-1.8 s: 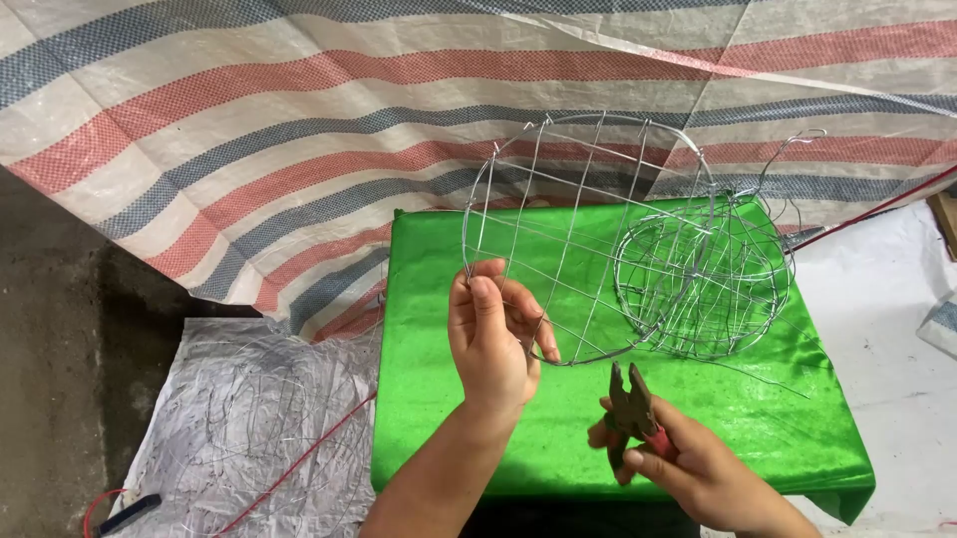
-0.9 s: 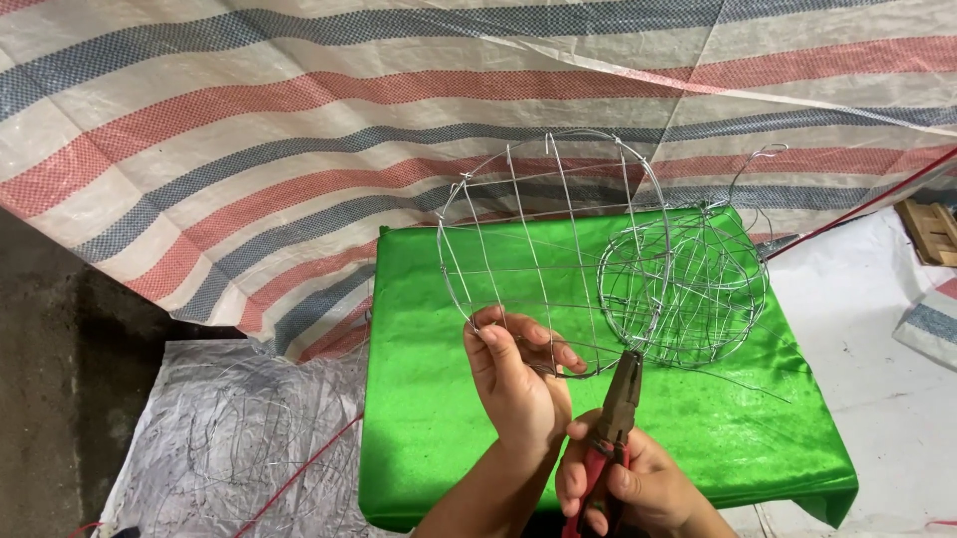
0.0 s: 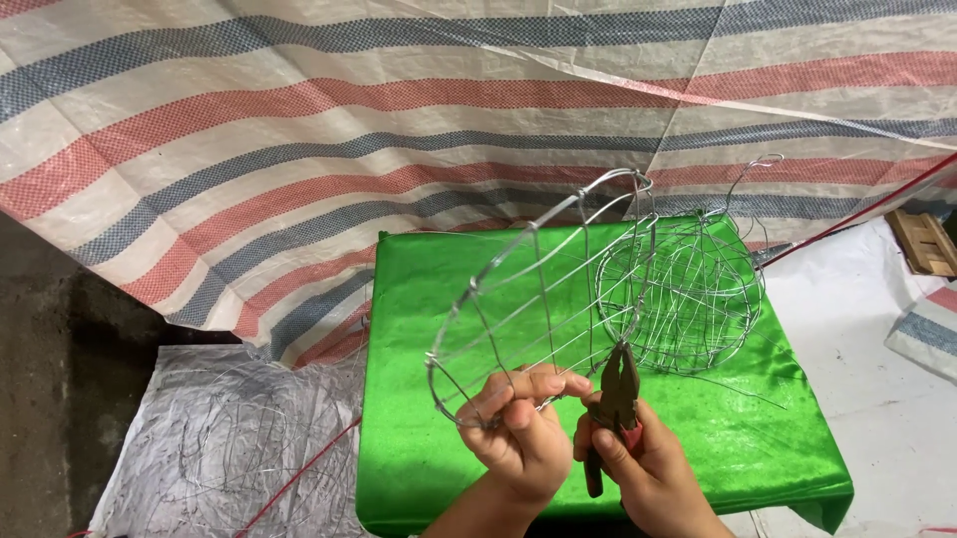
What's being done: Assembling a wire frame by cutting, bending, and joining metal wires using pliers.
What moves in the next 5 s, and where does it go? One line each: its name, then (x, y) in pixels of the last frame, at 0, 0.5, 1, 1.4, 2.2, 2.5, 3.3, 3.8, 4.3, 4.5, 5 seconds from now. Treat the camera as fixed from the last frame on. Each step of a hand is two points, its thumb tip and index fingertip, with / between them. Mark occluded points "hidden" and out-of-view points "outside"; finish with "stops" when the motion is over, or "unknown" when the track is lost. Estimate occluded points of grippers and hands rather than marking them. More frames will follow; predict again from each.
round flat wire grid: (541, 296) (508, 246) (538, 249) (554, 257) (562, 257) (557, 258) (549, 264) (552, 265) (551, 275) (545, 279) (544, 288)
red and black pliers: (615, 418) (642, 400) (654, 392) (645, 394) (645, 394) (637, 390) (637, 402) (635, 403) (638, 403) (635, 402) (630, 403)
left hand: (518, 416)/(504, 390) (459, 335)/(464, 317) (479, 334)/(484, 317) (489, 337)/(496, 322) (505, 316)/(513, 304) (507, 320)/(513, 308) (501, 320)/(507, 308) (503, 327)/(508, 314) (505, 325)/(511, 315) (499, 325)/(507, 318) (527, 365)/(530, 356)
right hand: (602, 438)/(588, 409) (633, 433)/(625, 387) (648, 420)/(642, 366) (642, 424)/(632, 370) (642, 426)/(636, 379) (638, 422)/(634, 380) (634, 432)/(626, 393) (633, 434)/(627, 401) (636, 432)/(630, 393) (635, 430)/(631, 393) (630, 430)/(629, 402)

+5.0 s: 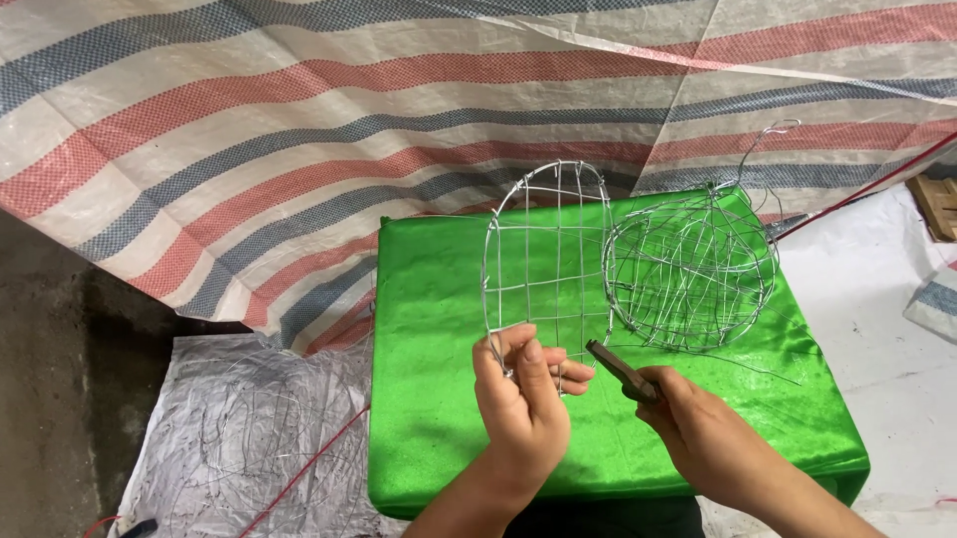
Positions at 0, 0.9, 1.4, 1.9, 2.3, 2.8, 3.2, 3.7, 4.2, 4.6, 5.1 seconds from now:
round flat wire grid: (547, 273) (704, 449) (659, 301) (569, 258) (590, 277) (570, 302) (540, 342) (532, 354) (538, 360) (541, 363) (539, 326)
red and black pliers: (640, 386) (650, 417) (655, 439) (613, 397) stops
left hand: (532, 352)/(536, 343) (606, 452)/(614, 476) (560, 339)/(567, 316) (478, 293)/(501, 291) (488, 315)/(515, 310) (486, 326)/(514, 326) (470, 336)/(488, 323) (461, 348)/(481, 343) (470, 352)/(493, 332) (471, 357)/(497, 335) (466, 367)/(476, 310)
right hand: (641, 413)/(640, 385) (655, 445)/(664, 445) (677, 468)/(670, 456) (615, 418)/(603, 374) (633, 353)/(627, 353) (606, 366)/(606, 361) (600, 372)/(587, 365) (585, 391)/(579, 372) (602, 371)/(585, 359) (608, 370)/(595, 365) (648, 352)/(618, 333)

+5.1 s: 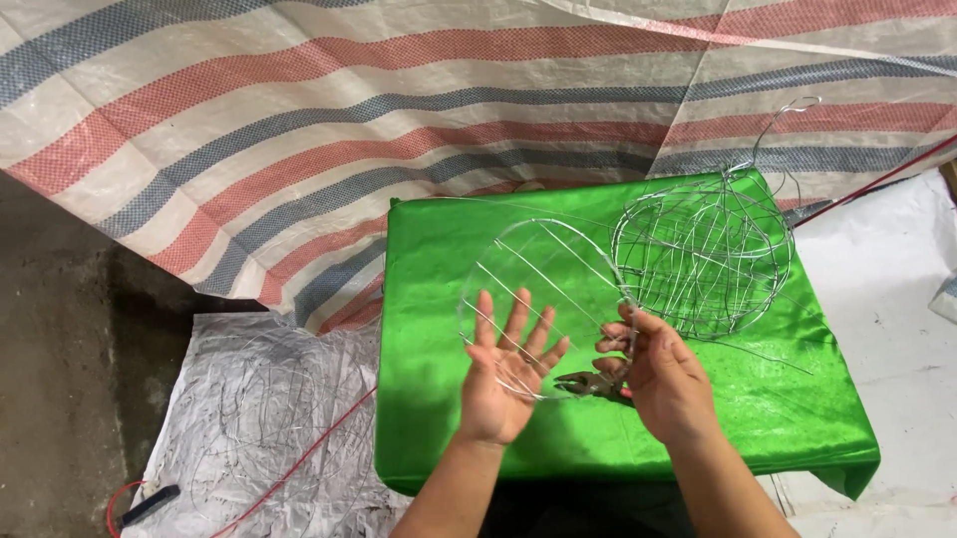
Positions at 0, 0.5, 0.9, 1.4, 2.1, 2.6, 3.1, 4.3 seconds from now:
round flat wire grid: (547, 308) (578, 391) (581, 403) (597, 408) (600, 407) (586, 350) (585, 333) (609, 333)
left hand: (473, 346)/(484, 291) (472, 304)/(545, 320) (467, 327)/(547, 343) (484, 358)/(562, 351) (497, 352)/(565, 346) (472, 316)/(525, 299) (516, 301)/(536, 303) (543, 326)/(545, 295)
right hand: (658, 336)/(627, 316) (664, 315)/(625, 320) (704, 312)/(594, 330) (700, 326)/(606, 360) (681, 326)/(610, 373) (697, 316)/(680, 303) (677, 285)/(666, 254) (682, 304)/(659, 291)

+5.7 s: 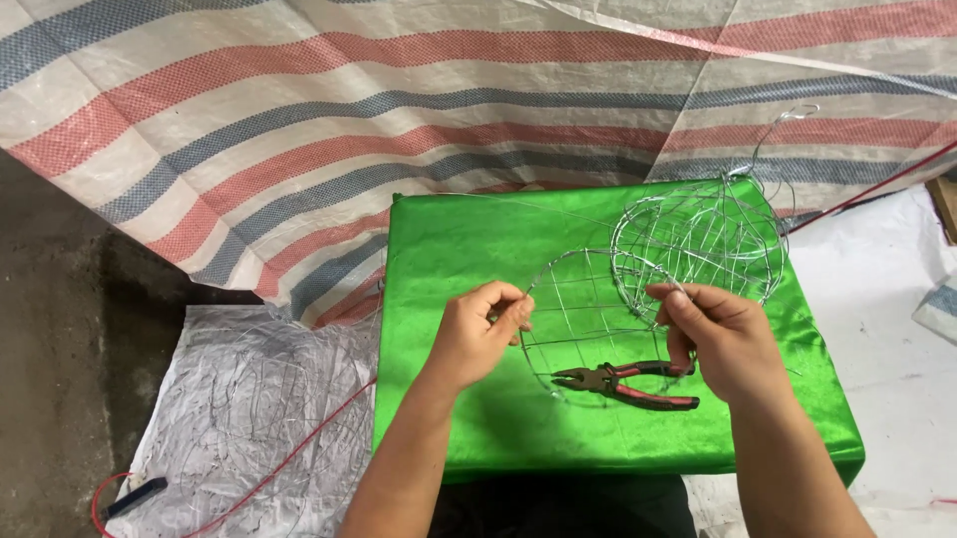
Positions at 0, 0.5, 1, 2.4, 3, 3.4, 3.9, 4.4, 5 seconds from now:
round flat wire grid: (607, 329) (575, 301) (577, 295) (555, 347) (542, 385) (532, 387) (579, 319) (584, 334) (592, 306)
left hand: (529, 308)/(528, 311) (503, 285)/(511, 292) (496, 308)/(517, 319) (441, 380)/(555, 317) (539, 371)/(602, 350) (540, 369)/(585, 372) (487, 320)/(545, 314) (507, 314)/(537, 295) (483, 320)/(539, 292)
right hand: (673, 299)/(651, 293) (676, 294)/(669, 261) (663, 327)/(648, 315) (652, 350)/(633, 343) (635, 367)/(617, 362) (630, 376)/(610, 373) (673, 340)/(659, 331) (664, 329)/(648, 327) (682, 300)/(665, 296)

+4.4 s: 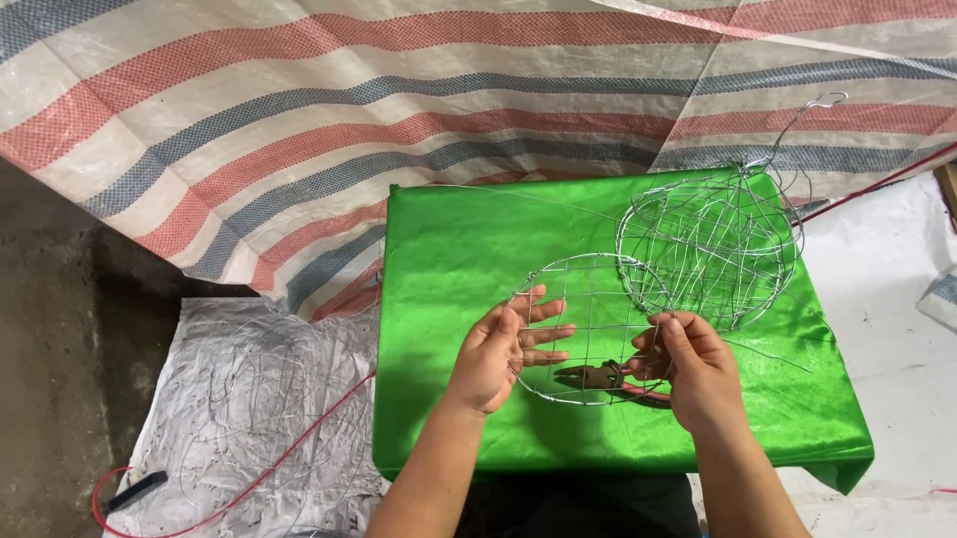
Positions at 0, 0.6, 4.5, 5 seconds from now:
round flat wire grid: (589, 329) (598, 300) (566, 339) (531, 345)
left hand: (510, 310)/(540, 289) (486, 317)/(543, 286) unknown
right hand: (672, 323)/(655, 321) (691, 293)/(674, 289) (648, 335)/(629, 332) (707, 352)/(712, 342)

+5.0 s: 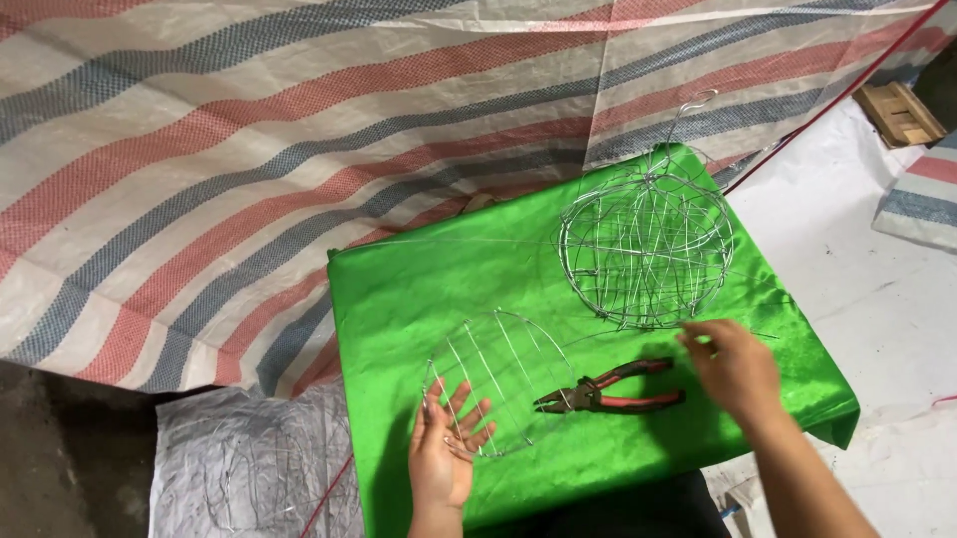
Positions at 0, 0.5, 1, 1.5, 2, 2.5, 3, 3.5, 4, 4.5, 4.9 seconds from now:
round flat wire grid: (499, 383) (497, 379) (494, 365) (517, 340) (517, 339) (518, 337) (522, 339) (521, 340) (515, 335) stops
short straight wire piece: (728, 333) (712, 346) (711, 362) (632, 329) (542, 292) (536, 289) (539, 293) (535, 283) (546, 273) (532, 255) (530, 250)
left hand: (435, 403)/(446, 380) (435, 400)/(444, 376) (433, 389)/(441, 366) (469, 361)/(468, 340) (477, 364)/(464, 342) (478, 365)/(463, 342) (481, 369)/(467, 342) (482, 369)/(468, 342) (472, 367)/(469, 342) (502, 373)/(496, 342) (493, 368)/(494, 341)
right hand: (674, 343)/(678, 330) (700, 341)/(706, 339) (742, 366)/(740, 368) (564, 373)/(555, 377) (551, 358)/(538, 366) (547, 364)/(536, 368) (547, 365)/(539, 364) (540, 376)/(536, 371) (538, 367)/(534, 361) (538, 356)/(531, 347) (537, 355)/(529, 350)

